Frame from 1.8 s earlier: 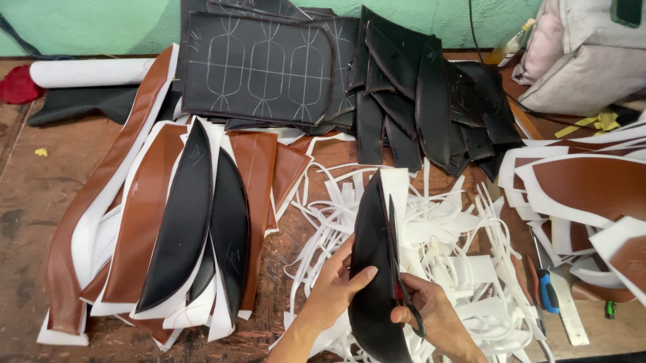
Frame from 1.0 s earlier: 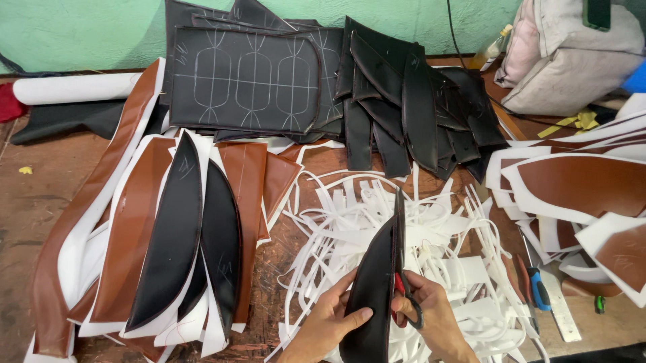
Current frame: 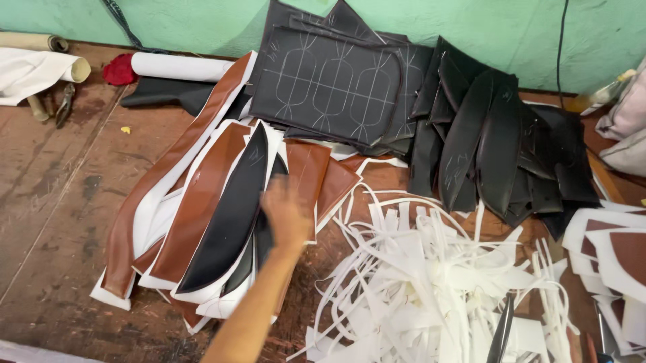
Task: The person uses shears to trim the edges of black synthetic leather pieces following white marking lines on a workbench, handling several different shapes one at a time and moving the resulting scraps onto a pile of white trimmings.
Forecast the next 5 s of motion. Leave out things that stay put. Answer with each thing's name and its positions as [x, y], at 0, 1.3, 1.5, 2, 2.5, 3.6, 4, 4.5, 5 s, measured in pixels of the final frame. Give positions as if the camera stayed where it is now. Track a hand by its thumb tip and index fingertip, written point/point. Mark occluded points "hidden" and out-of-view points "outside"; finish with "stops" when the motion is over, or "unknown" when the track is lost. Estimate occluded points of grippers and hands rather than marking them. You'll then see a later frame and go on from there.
red and black handled shears: [501, 335] [426, 355] [428, 352] [426, 354] [421, 359] [423, 355] [423, 354] [424, 348] [430, 347]
curved black leather piece with white backing: [230, 214] [358, 212] [341, 205] [341, 203] [351, 209] [382, 236] [382, 242] [385, 257] [396, 281]
left hand: [303, 206]/[293, 181] [367, 219]/[338, 187] [363, 220]/[335, 193] [359, 219]/[335, 196] [359, 222]/[337, 194] [381, 238]/[366, 198] [387, 251]/[374, 199] [391, 275]/[389, 223] [395, 305]/[398, 252]
right hand: [440, 349]/[449, 341] outside/[410, 360] outside/[414, 356] outside outside outside outside outside outside

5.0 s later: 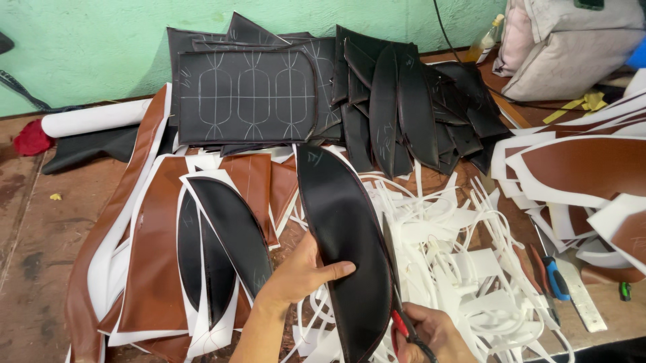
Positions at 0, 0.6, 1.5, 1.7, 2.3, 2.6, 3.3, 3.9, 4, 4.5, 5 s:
red and black handled shears: [398, 298] [395, 313] [397, 315] [397, 314] [399, 306] [401, 305] [407, 300] [411, 284] [411, 285] [415, 279] [428, 275]
curved black leather piece with white backing: [345, 247] [338, 220] [340, 229] [339, 229] [350, 233] [356, 240] [366, 250] [373, 258] [374, 258] [376, 257] [384, 268]
left hand: [350, 269]/[344, 221] [346, 230]/[320, 176] [352, 242]/[321, 188] [352, 242]/[320, 189] [356, 254]/[338, 203] [362, 262]/[347, 208] [368, 276]/[355, 220] [367, 301]/[363, 238] [365, 303]/[365, 241] [364, 314]/[369, 254] [354, 331]/[373, 274]
right hand: [397, 330]/[393, 322] [395, 359]/[389, 338] [397, 358]/[389, 343] [399, 360]/[390, 344] [403, 354]/[397, 334] [403, 354]/[396, 333] [412, 349]/[399, 329] [415, 325]/[400, 312] [413, 329]/[397, 305] [423, 327]/[402, 306] [439, 324]/[410, 294]

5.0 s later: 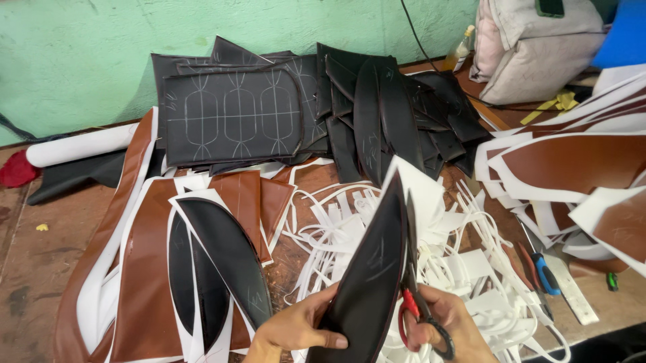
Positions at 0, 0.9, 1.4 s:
red and black handled shears: [411, 279] [410, 282] [441, 274]
curved black leather piece with white backing: [369, 277] [338, 271] [371, 243]
left hand: [344, 344]/[360, 284] [301, 273]/[296, 243] [327, 273]/[369, 261]
right hand: [425, 327]/[397, 300] [403, 343]/[401, 298] [474, 312]/[432, 303]

